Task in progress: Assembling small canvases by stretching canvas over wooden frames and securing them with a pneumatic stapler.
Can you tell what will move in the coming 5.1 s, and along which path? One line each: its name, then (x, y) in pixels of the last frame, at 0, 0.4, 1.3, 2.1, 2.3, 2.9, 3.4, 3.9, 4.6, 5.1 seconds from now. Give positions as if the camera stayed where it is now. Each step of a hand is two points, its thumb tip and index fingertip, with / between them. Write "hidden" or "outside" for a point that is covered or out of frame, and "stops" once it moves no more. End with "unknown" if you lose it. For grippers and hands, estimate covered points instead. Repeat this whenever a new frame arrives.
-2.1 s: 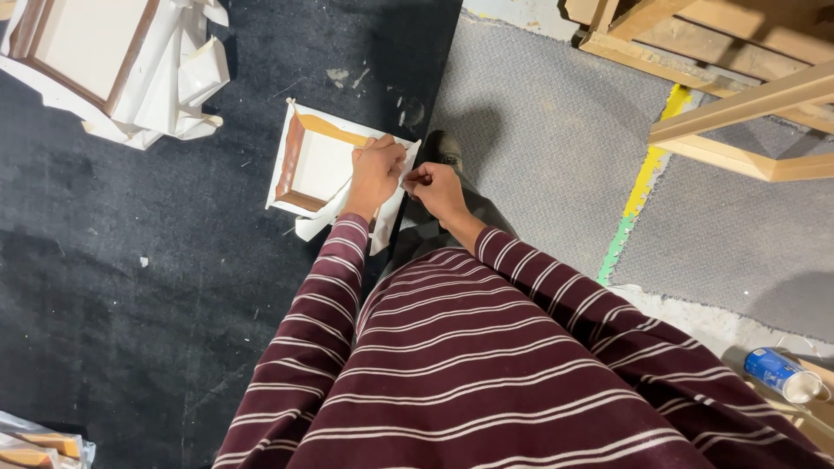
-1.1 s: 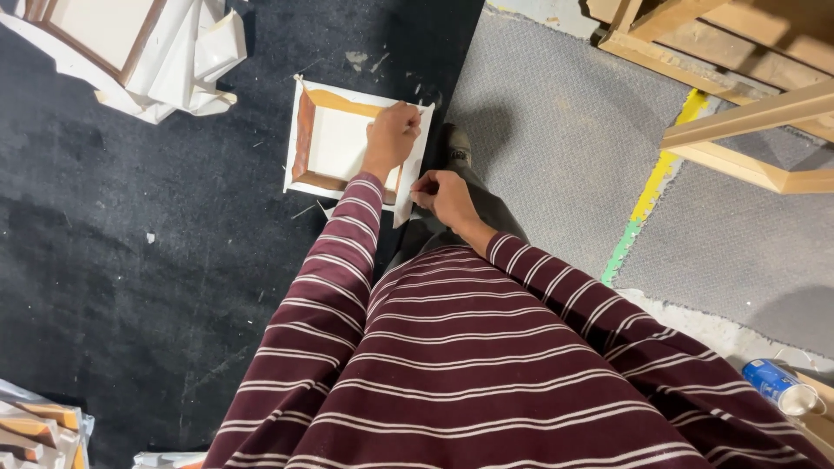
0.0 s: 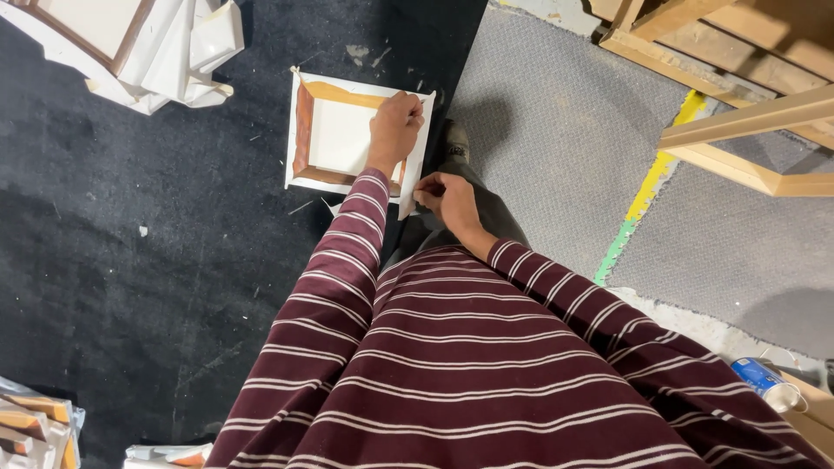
small canvas on wooden frame: (356, 138) (357, 138) (357, 139) (353, 139) (351, 135) (355, 126) (371, 181) (373, 183) (382, 183) (373, 181)
razor blade: (416, 195) (418, 194) (415, 203) (412, 205) (411, 204) (431, 175) (449, 134) (456, 137) (453, 132) (449, 123)
white canvas trimming strips: (408, 195) (408, 196) (410, 182) (402, 174) (402, 172) (384, 141) (369, 159) (408, 194) (421, 190) (417, 185)
left hand: (419, 119)/(417, 121) (419, 119)/(417, 122) (415, 111)/(408, 115) (410, 111)/(409, 112) (410, 106)/(406, 109) (382, 84)/(385, 74) (347, 143)/(343, 138) (443, 135)/(444, 133) (458, 124)/(456, 120) (443, 120)/(441, 120)
right hand: (415, 194)/(416, 189) (413, 193)/(412, 191) (416, 201)/(419, 213) (417, 209)/(424, 226) (414, 206)/(419, 221) (435, 172)/(429, 171) (454, 139)/(448, 141) (459, 140)/(461, 133) (447, 130)/(445, 126) (443, 123)/(440, 118)

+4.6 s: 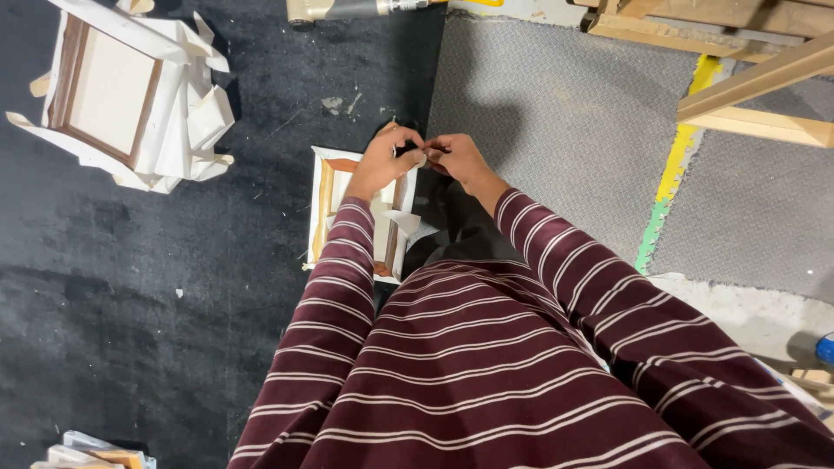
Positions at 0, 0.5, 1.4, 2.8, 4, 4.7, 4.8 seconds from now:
razor blade: (429, 152) (422, 144) (424, 144) (414, 152) (404, 207) stops
white canvas trimming strips: (399, 215) (401, 209) (400, 207) (400, 207) (393, 207) (383, 202) (367, 198)
left hand: (422, 147)/(421, 143) (414, 144)/(412, 144) (418, 144)/(414, 144) (409, 139)/(407, 141) (395, 135)/(394, 139) (369, 141)/(377, 137) (345, 164)/(358, 153)
right hand: (423, 151)/(420, 148) (416, 146)/(414, 142) (420, 151)/(415, 152) (414, 157)/(414, 150) (407, 205)/(409, 205) stops

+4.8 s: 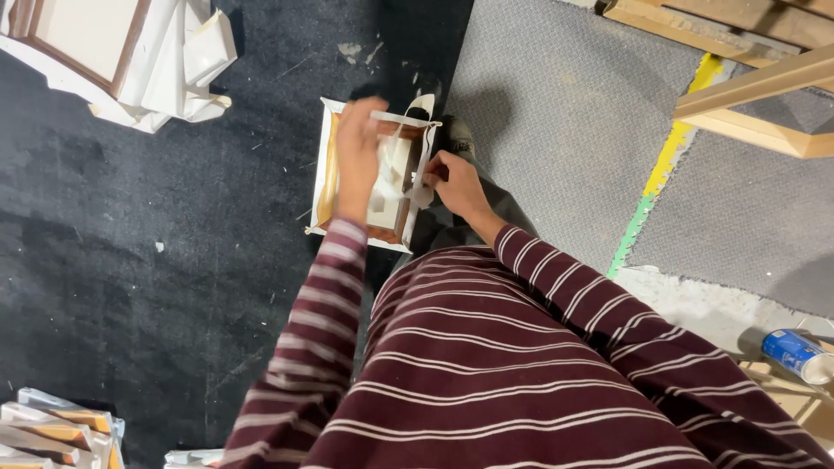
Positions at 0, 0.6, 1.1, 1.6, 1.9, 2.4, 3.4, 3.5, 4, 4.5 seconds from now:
razor blade: (418, 177) (421, 175) (424, 176) (423, 186) (420, 196) (423, 201) (422, 223) (419, 222) (434, 197) outside
white canvas trimming strips: (394, 164) (393, 157) (419, 126) (428, 115) (429, 109) (414, 88) (410, 83) (408, 80) (393, 112) (365, 129)
left hand: (373, 124)/(389, 113) (398, 169)/(389, 150) (436, 150)/(423, 132) (420, 127)/(422, 133) (421, 128)/(420, 132) (408, 108)/(407, 113) (413, 103)/(405, 106) (411, 104)/(403, 106) (397, 78)/(387, 76) (351, 106)/(352, 117)
right hand: (423, 176)/(425, 174) (421, 177)/(422, 175) (423, 176)/(423, 173) (421, 182)/(423, 185) (419, 194)/(420, 198) (420, 196)/(422, 201) (420, 223)/(424, 226) (421, 223)/(425, 226) (446, 191)/(442, 191) outside

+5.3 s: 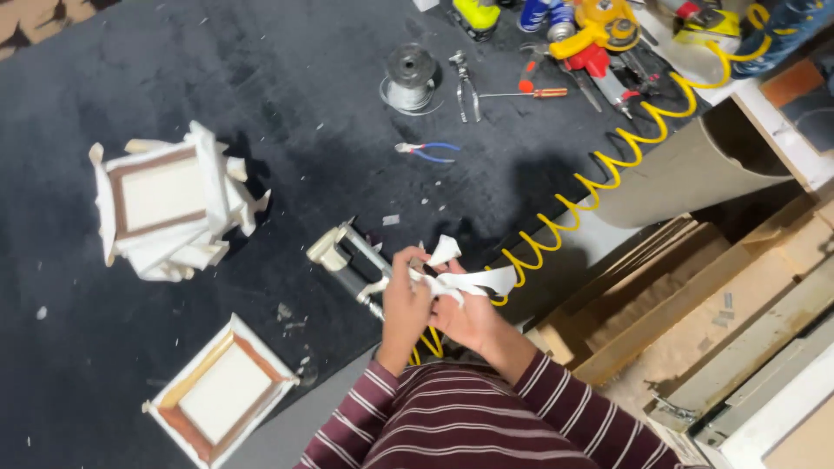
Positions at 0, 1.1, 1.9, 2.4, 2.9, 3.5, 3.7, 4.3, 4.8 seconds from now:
small canvas on wooden frame: (223, 393) (223, 393) (223, 393) (223, 393) (230, 358) (177, 352) (173, 344) (146, 333) (136, 329)
white canvas trimming strips: (459, 275) (736, 138) hidden hidden hidden hidden hidden hidden hidden
right hand: (450, 259)/(420, 268) (792, 140)/(764, 161) (586, 248)/(579, 254) (452, 307)/(457, 316) (304, 349)/(295, 333) (236, 315)/(236, 313) (235, 303)/(239, 303) (214, 279)/(214, 279) (308, 253)/(310, 228)

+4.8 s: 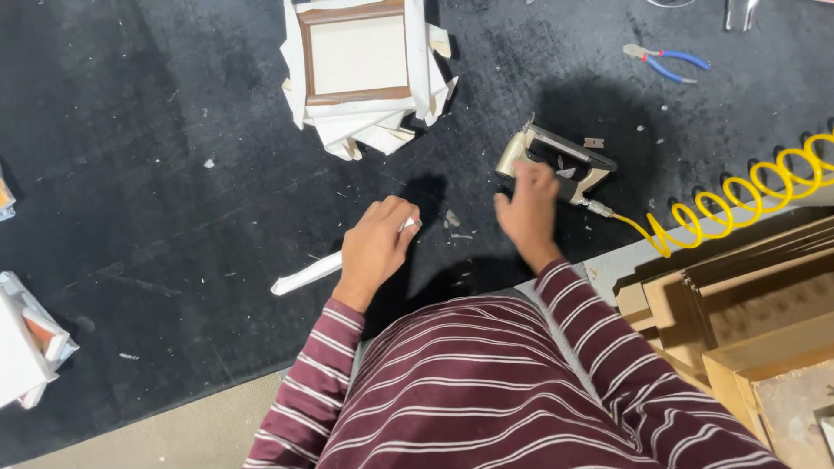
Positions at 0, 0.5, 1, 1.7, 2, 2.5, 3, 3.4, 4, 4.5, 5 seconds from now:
small canvas on wooden frame: (345, 258) (346, 251) (351, 251) (351, 252) (349, 253) (350, 255) (347, 260) (402, 230) (381, 240) stops
pneumatic stapler: (555, 162) (545, 188) (490, 233) (486, 235) (485, 236) (486, 241) (502, 220) (548, 175) (538, 178) stops
left hand: (418, 224)/(415, 221) (417, 216)/(412, 218) (418, 221)/(414, 214) (421, 225)/(416, 221) (419, 222)/(417, 220) (421, 227)/(419, 219) (405, 243)/(403, 224) (372, 253)/(367, 239) (356, 262)/(346, 237) (450, 224)/(445, 206) (444, 228)/(438, 216)
right hand: (495, 198)/(506, 169) (524, 176)/(533, 181) (492, 188)/(481, 230) (483, 190)/(473, 234) (481, 191)/(471, 236) (485, 193)/(472, 240) (492, 192)/(498, 223) (516, 184)/(541, 158) (439, 215)/(444, 228) (445, 229)/(442, 231) (439, 218)/(439, 220)

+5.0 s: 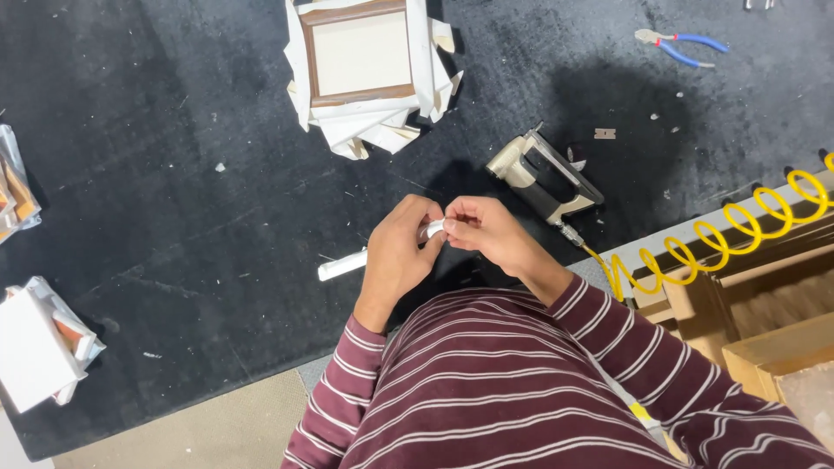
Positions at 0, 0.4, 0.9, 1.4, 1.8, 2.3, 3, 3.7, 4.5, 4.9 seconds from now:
pneumatic stapler: (543, 177) (543, 177) (546, 182) (539, 183) (544, 244) (519, 249) (527, 232) (548, 183) (542, 191) (542, 191)
left hand: (448, 236)/(441, 225) (446, 237)/(442, 226) (450, 235)/(449, 235) (449, 226)/(447, 224) (453, 230)/(448, 224) (456, 232)/(449, 223) (434, 243)/(427, 225) (349, 276)/(350, 260) (422, 251)/(417, 223) (424, 224)/(433, 226)
right hand: (443, 225)/(443, 227) (440, 224)/(442, 224) (491, 202)/(507, 178) (519, 184)/(536, 165) (558, 193)/(535, 236) (536, 197)/(515, 246) (542, 191)/(524, 229) (512, 188)/(519, 171) (442, 218)/(430, 207) (449, 221)/(455, 219)

